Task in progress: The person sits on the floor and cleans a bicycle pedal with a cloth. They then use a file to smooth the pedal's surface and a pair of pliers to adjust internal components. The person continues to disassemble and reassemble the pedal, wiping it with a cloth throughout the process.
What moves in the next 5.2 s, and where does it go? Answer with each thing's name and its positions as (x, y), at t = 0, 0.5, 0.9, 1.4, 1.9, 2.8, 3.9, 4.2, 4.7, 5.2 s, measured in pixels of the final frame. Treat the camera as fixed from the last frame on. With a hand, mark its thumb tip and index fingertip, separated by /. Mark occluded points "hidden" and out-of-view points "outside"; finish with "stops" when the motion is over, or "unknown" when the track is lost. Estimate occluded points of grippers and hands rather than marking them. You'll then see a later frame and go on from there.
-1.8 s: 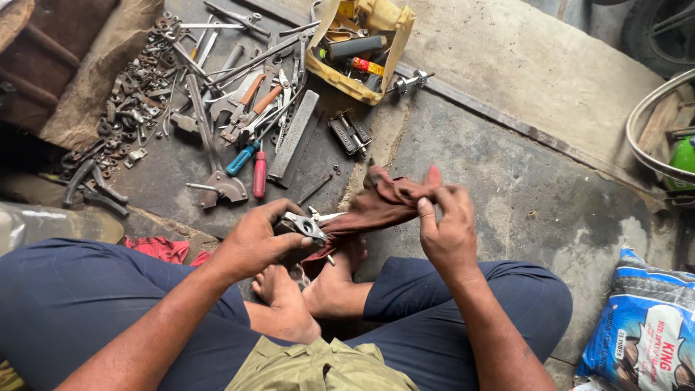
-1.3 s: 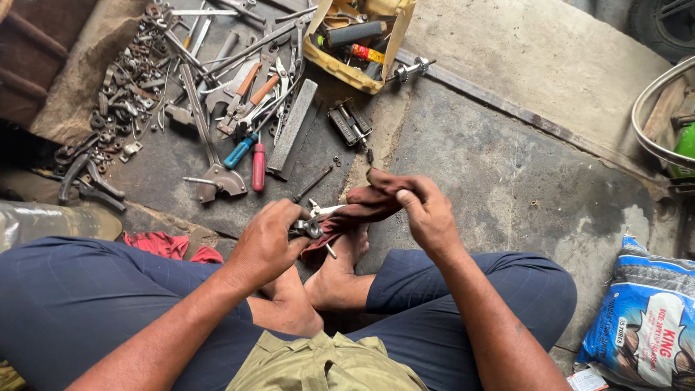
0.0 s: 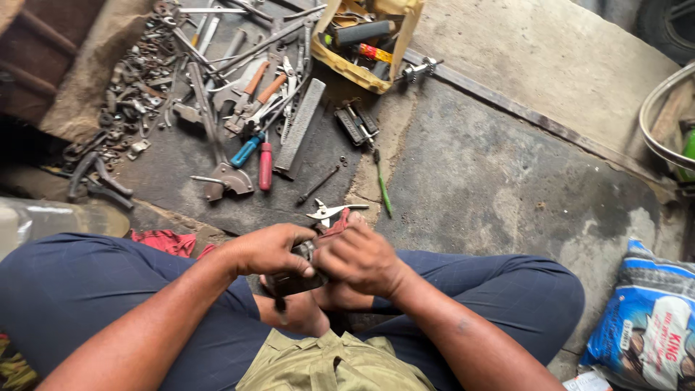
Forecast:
metal bicycle pedal body: (295, 272) (300, 252) (296, 284) (318, 241) (312, 256) (313, 220) (305, 247) (299, 214) (305, 223) (301, 198)
dirty reddish-brown cloth: (338, 226) (343, 233) (330, 235) (342, 225) (327, 227) (332, 211) (316, 216) (317, 240) (318, 219) (341, 217)
left hand: (310, 275)/(317, 256) (307, 258)/(317, 240) (303, 293)/(319, 270) (318, 243)/(321, 227) (312, 271)/(315, 255) (315, 230)/(314, 206) (307, 256)/(319, 238) (296, 214)/(300, 200) (305, 227)/(313, 213) (304, 206)/(305, 186)
right hand: (331, 263)/(327, 254) (351, 233)/(345, 220) (351, 284)/(323, 280) (335, 252)/(330, 230) (347, 266)/(331, 250) (317, 211)/(324, 210) (340, 262)/(322, 245) (317, 228)/(313, 214) (330, 238)/(317, 223) (376, 197)/(372, 189)

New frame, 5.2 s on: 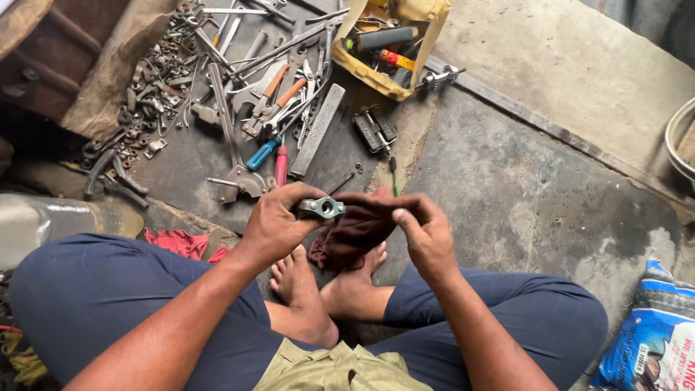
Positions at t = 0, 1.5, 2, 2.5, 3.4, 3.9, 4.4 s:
metal bicycle pedal body: (321, 209) (313, 223) (310, 202) (337, 225) (327, 216) (339, 212) (324, 217)
dirty reddish-brown cloth: (358, 228) (374, 227) (351, 221) (357, 233) (363, 207) (397, 207) (352, 208)
left hand: (324, 216)/(325, 197) (326, 204)/(315, 204) (298, 186)/(306, 188) (335, 243)/(343, 194) (329, 229)/(337, 210) (329, 224)/(335, 207) (326, 224)/(333, 206)
right hand: (395, 211)/(391, 202) (388, 208)/(389, 203) (363, 211)/(355, 216) (345, 240)/(356, 228) (339, 239)/(342, 208) (447, 194)/(427, 191) (349, 240)/(345, 207)

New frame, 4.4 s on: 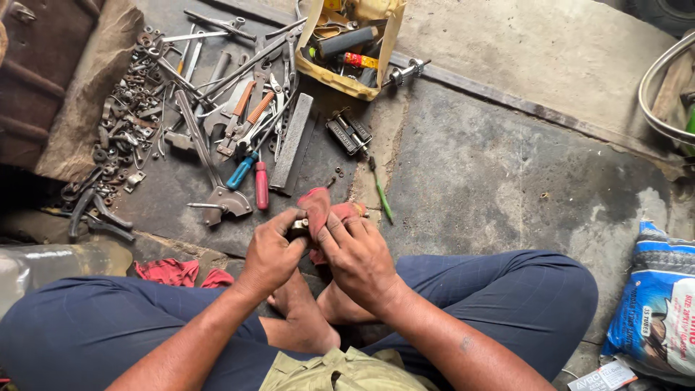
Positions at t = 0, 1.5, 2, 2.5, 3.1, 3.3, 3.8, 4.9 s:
metal bicycle pedal body: (301, 226) (317, 228) (324, 225) (309, 228) (303, 224) (306, 227) (306, 230) (324, 247)
dirty reddish-brown cloth: (324, 214) (333, 225) (359, 210) (337, 223) (323, 219) (324, 220) (324, 222) (345, 231)
left hand: (303, 232)/(309, 214) (314, 236)/(320, 216) (313, 238)/(321, 221) (313, 240)/(320, 224) (314, 237)/(319, 222) (319, 242)/(323, 226) (319, 246)/(326, 231) (319, 257)/(329, 237)
right hand: (325, 245)/(315, 214) (336, 224)/(332, 214) (386, 183)/(378, 174) (335, 242)/(329, 231) (327, 246)/(326, 231) (329, 246)/(328, 233) (326, 245)/(324, 231) (334, 242)/(334, 236)

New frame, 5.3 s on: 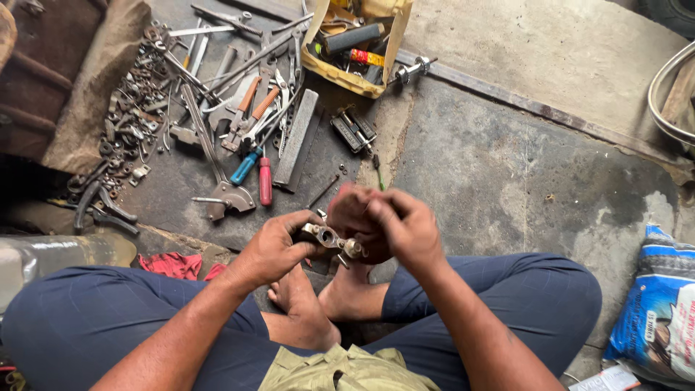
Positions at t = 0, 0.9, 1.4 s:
metal bicycle pedal body: (328, 239) (323, 245) (301, 240)
dirty reddish-brown cloth: (357, 220) (340, 227) (394, 172)
left hand: (318, 248)/(327, 229) (312, 248)/(320, 230) (290, 243)/(294, 228)
right hand: (373, 205)/(367, 200) (354, 233)/(348, 231) (412, 179)/(430, 160)

